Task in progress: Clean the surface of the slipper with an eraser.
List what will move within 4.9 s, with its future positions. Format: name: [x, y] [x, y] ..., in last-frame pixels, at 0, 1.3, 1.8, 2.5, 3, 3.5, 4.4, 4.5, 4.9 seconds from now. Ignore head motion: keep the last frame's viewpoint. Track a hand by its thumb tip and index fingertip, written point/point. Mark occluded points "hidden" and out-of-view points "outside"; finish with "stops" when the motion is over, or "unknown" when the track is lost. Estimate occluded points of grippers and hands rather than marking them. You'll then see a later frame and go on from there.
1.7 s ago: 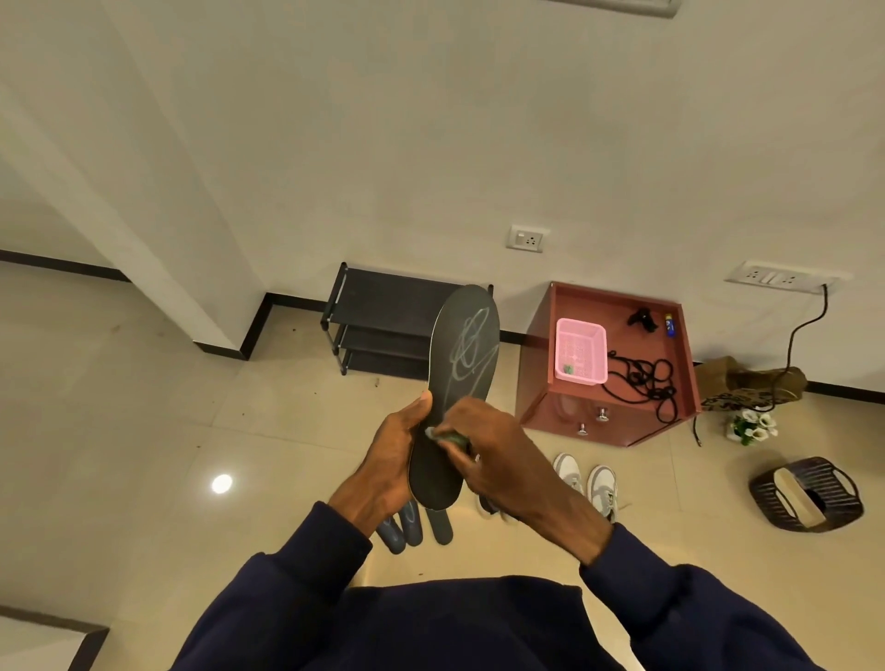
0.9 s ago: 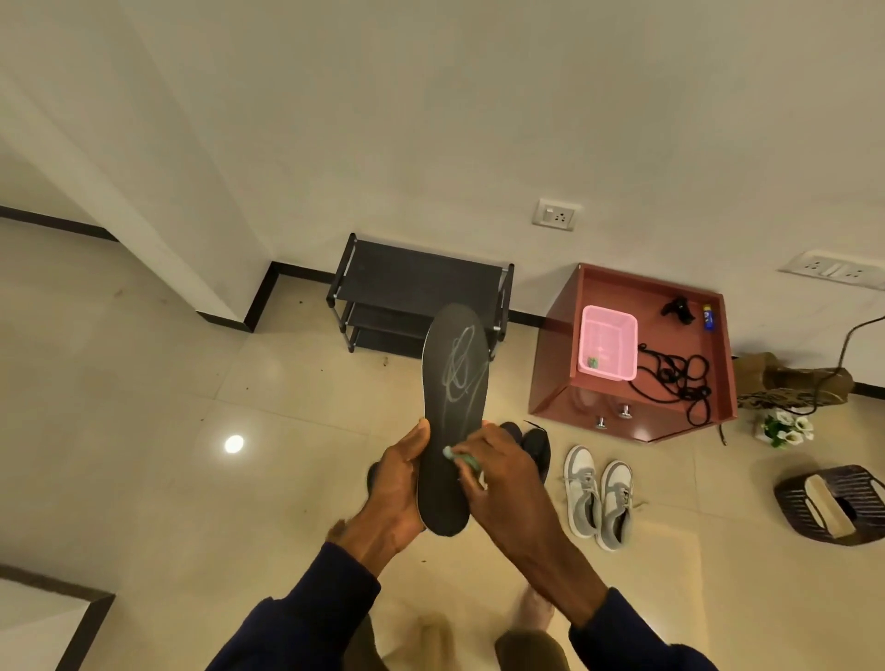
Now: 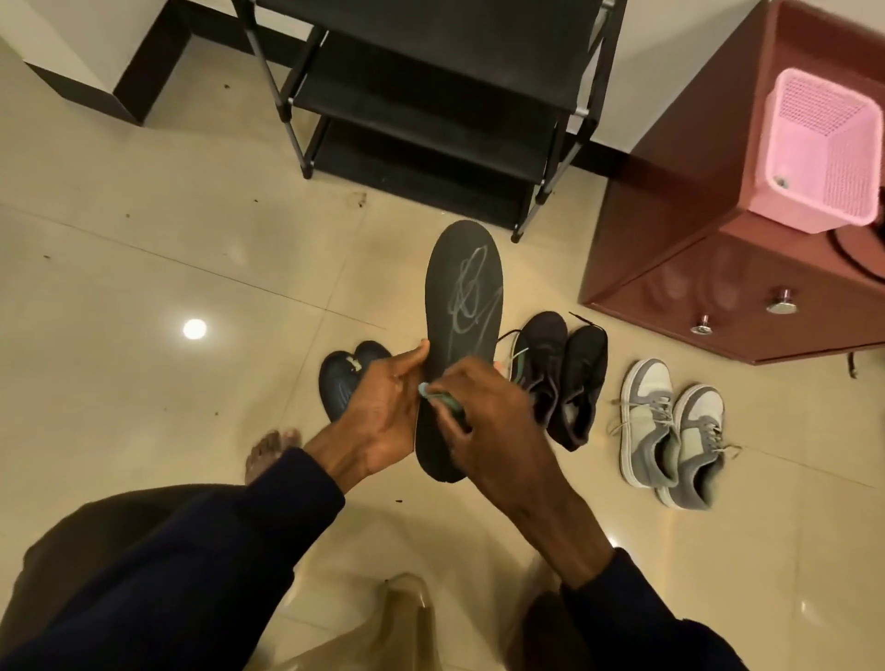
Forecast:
black insole with white underside: [458, 349] [412, 405] [385, 353] [387, 332] [398, 341] [418, 391] [419, 429] [419, 431] [412, 444]
small blue-green eraser: [437, 397] [427, 404] [374, 437] [419, 420] [399, 429] [452, 367] [412, 431] [422, 420] [429, 405]
left hand: [434, 345]/[469, 353] [375, 350]/[431, 372] [340, 322]/[403, 332] [348, 301]/[411, 313] [356, 313]/[417, 328] [395, 352]/[439, 374] [389, 371]/[441, 381] [392, 373]/[447, 391] [388, 377]/[441, 397]
right hand: [441, 403]/[433, 391] [411, 417]/[408, 403] [380, 434]/[375, 422] [407, 430]/[416, 428] [394, 434]/[402, 430] [440, 376]/[445, 373] [409, 438]/[405, 427] [431, 413]/[430, 402] [436, 405]/[437, 394]

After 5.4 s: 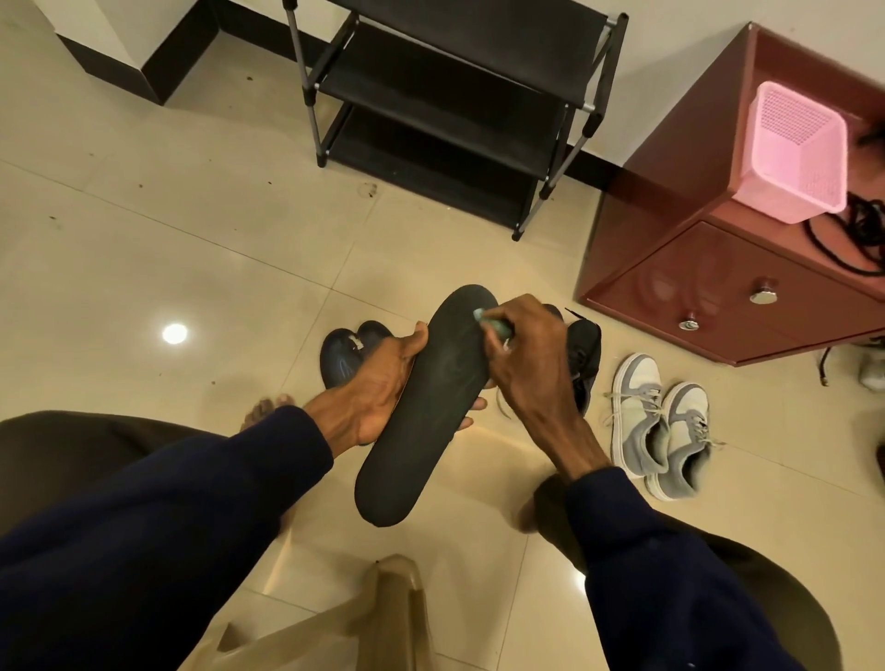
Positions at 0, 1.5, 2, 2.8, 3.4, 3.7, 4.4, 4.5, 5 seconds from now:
black insole with white underside: [430, 403] [417, 389] [407, 377] [414, 389] [414, 401] [415, 407] [400, 405] [399, 401] [404, 406]
small blue-green eraser: [491, 322] [460, 353] [425, 379] [448, 354] [450, 361] [501, 334] [466, 352] [449, 367] [491, 336]
left hand: [425, 324]/[471, 362] [407, 314]/[440, 348] [389, 303]/[424, 335] [413, 315]/[448, 356] [417, 324]/[453, 367] [425, 331]/[462, 383] [409, 326]/[443, 376] [407, 322]/[437, 371] [415, 332]/[451, 383]
right hand: [485, 323]/[485, 317] [438, 363]/[437, 358] [422, 384]/[419, 381] [439, 353]/[442, 341] [440, 361]/[441, 357] [483, 332]/[482, 331] [459, 346]/[460, 348] [451, 350]/[454, 352] [489, 328]/[486, 327]

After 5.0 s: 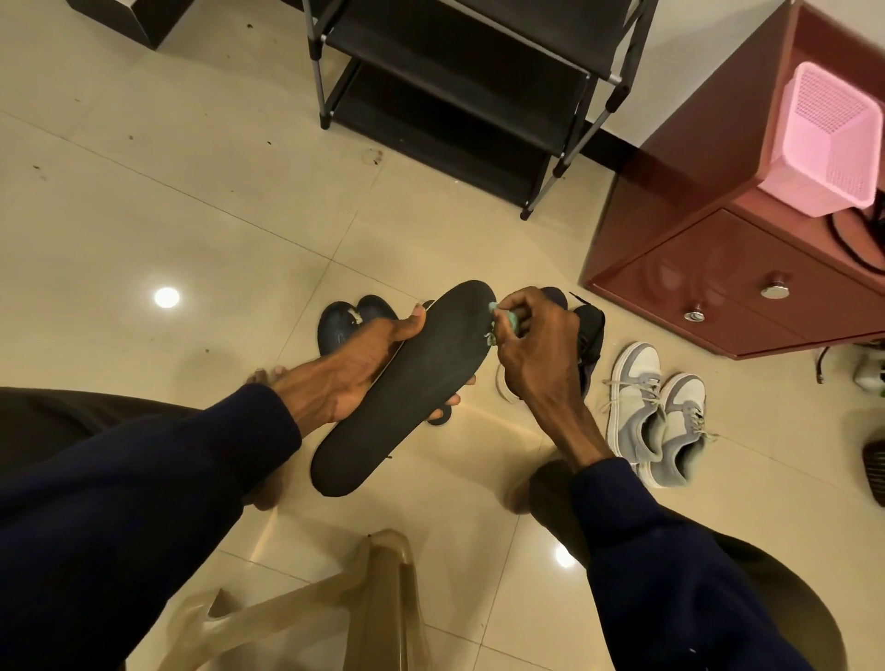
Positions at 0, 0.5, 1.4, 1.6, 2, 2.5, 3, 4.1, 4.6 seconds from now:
small blue-green eraser: [502, 318] [468, 326] [501, 310] [446, 345] [451, 350] [452, 350] [483, 325] [466, 327] [440, 380]
left hand: [424, 310]/[460, 366] [434, 320]/[462, 376] [425, 302]/[461, 355] [420, 302]/[448, 348] [418, 296]/[448, 343] [412, 298]/[452, 340] [414, 298]/[457, 344] [424, 303]/[457, 351] [420, 297]/[445, 336]
right hand: [500, 310]/[497, 308] [463, 319]/[463, 316] [495, 304]/[495, 305] [443, 342]/[442, 339] [446, 344]/[446, 343] [457, 331]/[455, 333] [472, 316]/[472, 320] [447, 336]/[446, 334] [431, 376]/[426, 374]

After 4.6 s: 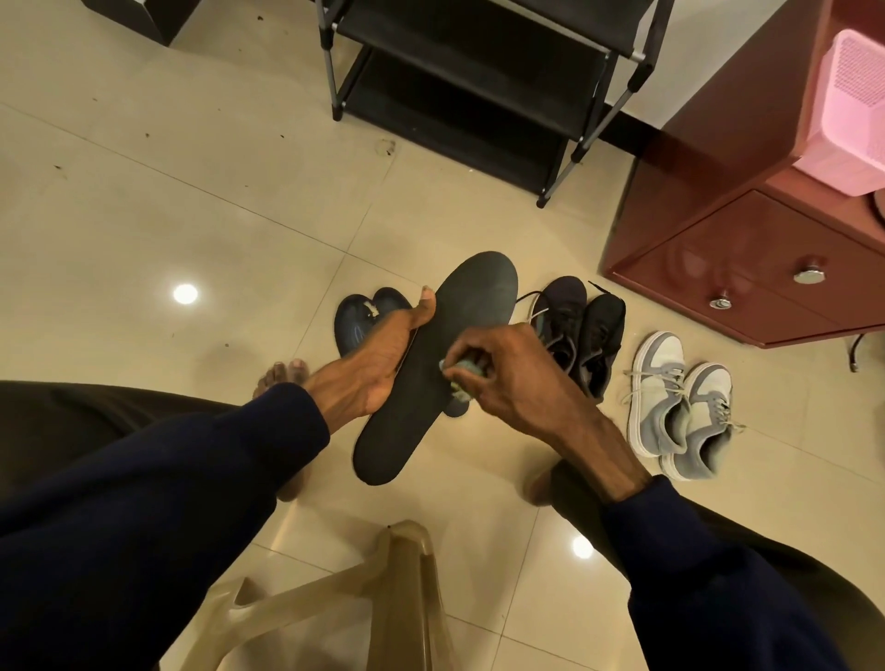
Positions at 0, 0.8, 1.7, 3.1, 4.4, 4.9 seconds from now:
black insole with white underside: [431, 365] [444, 380] [434, 379] [437, 371] [451, 374] [452, 372]
small blue-green eraser: [460, 372] [537, 300] [502, 351] [495, 336] [482, 339] [475, 350]
left hand: [439, 289]/[466, 327] [455, 303]/[491, 357] [448, 305]/[481, 358] [452, 297]/[487, 335] [478, 300]/[497, 343] [474, 298]/[500, 344]
right hand: [452, 369]/[447, 366] [537, 292]/[536, 291] [501, 329]/[503, 335] [495, 315]/[499, 319] [474, 332]/[473, 331] [468, 355]/[468, 354]

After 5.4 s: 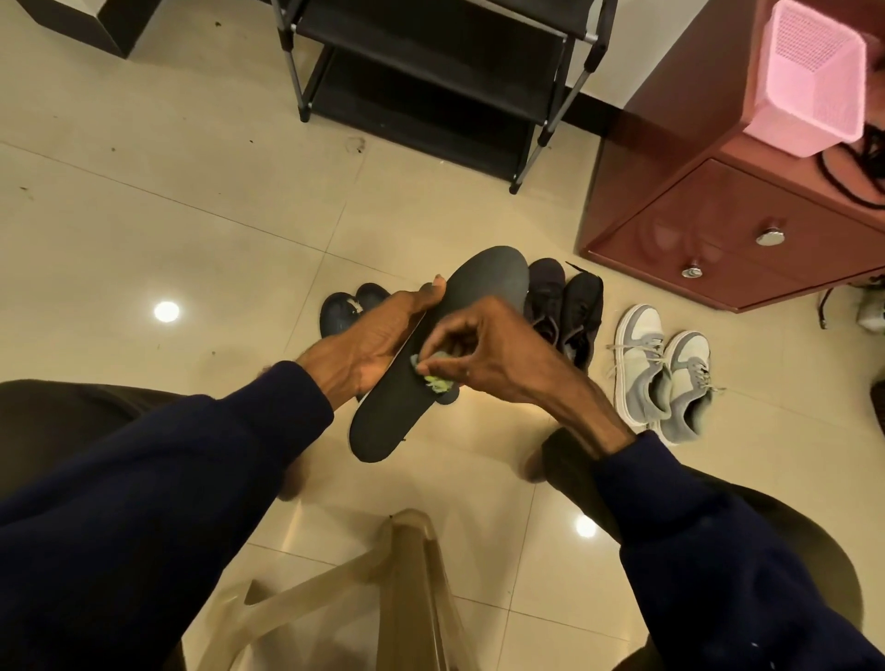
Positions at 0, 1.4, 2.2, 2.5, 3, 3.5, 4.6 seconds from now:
black insole with white underside: [434, 351] [429, 347] [426, 346] [436, 344] [436, 309] [439, 292] [441, 295]
small blue-green eraser: [430, 371] [470, 351] [488, 332] [526, 259] [471, 283] [468, 295] [435, 352]
left hand: [447, 279]/[471, 320] [437, 275]/[464, 316] [435, 274]/[471, 322] [446, 269]/[483, 318] [427, 250]/[473, 287] [414, 239]/[459, 272] [416, 239]/[454, 277]
right hand: [422, 363]/[424, 361] [462, 340]/[466, 342] [483, 316]/[488, 319] [505, 252]/[507, 256] [462, 283]/[463, 276] [446, 308]/[449, 305] [417, 346]/[418, 343]

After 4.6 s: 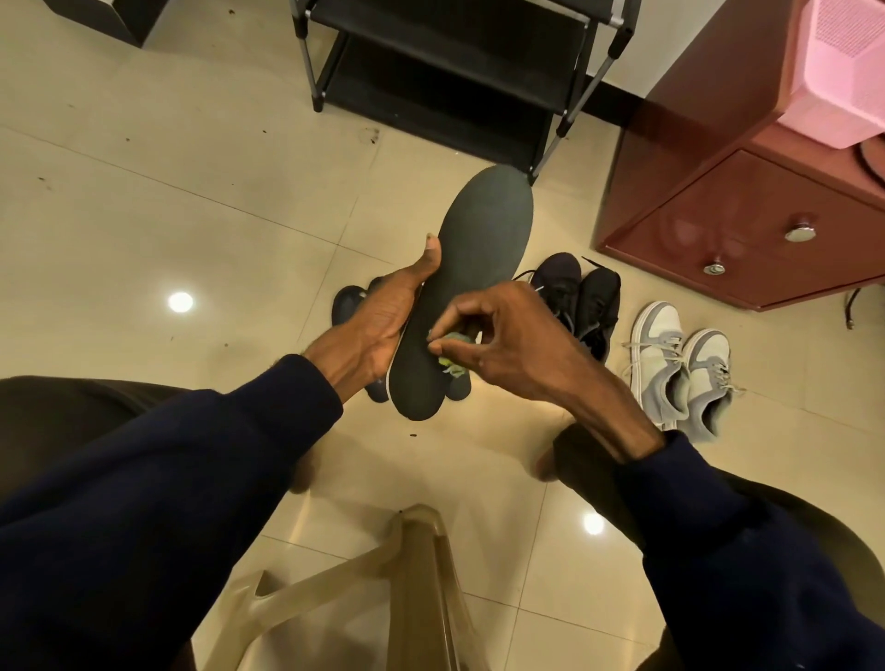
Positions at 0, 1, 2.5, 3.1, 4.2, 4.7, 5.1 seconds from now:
black insole with white underside: [458, 291] [446, 264] [470, 342] [453, 284] [447, 280] [467, 315] [466, 335]
small blue-green eraser: [451, 350] [451, 372] [553, 243] [443, 306] [462, 317] [483, 282] [469, 298]
left hand: [433, 233]/[471, 272] [437, 227]/[449, 250] [483, 312]/[489, 288] [425, 224]/[482, 273] [414, 225]/[472, 257] [451, 267]/[490, 280] [448, 272]/[492, 300]
right hand: [432, 343]/[434, 340] [440, 368]/[441, 367] [553, 236]/[555, 233] [439, 305]/[440, 295] [451, 313]/[451, 303] [486, 274]/[491, 267] [470, 289]/[473, 284]

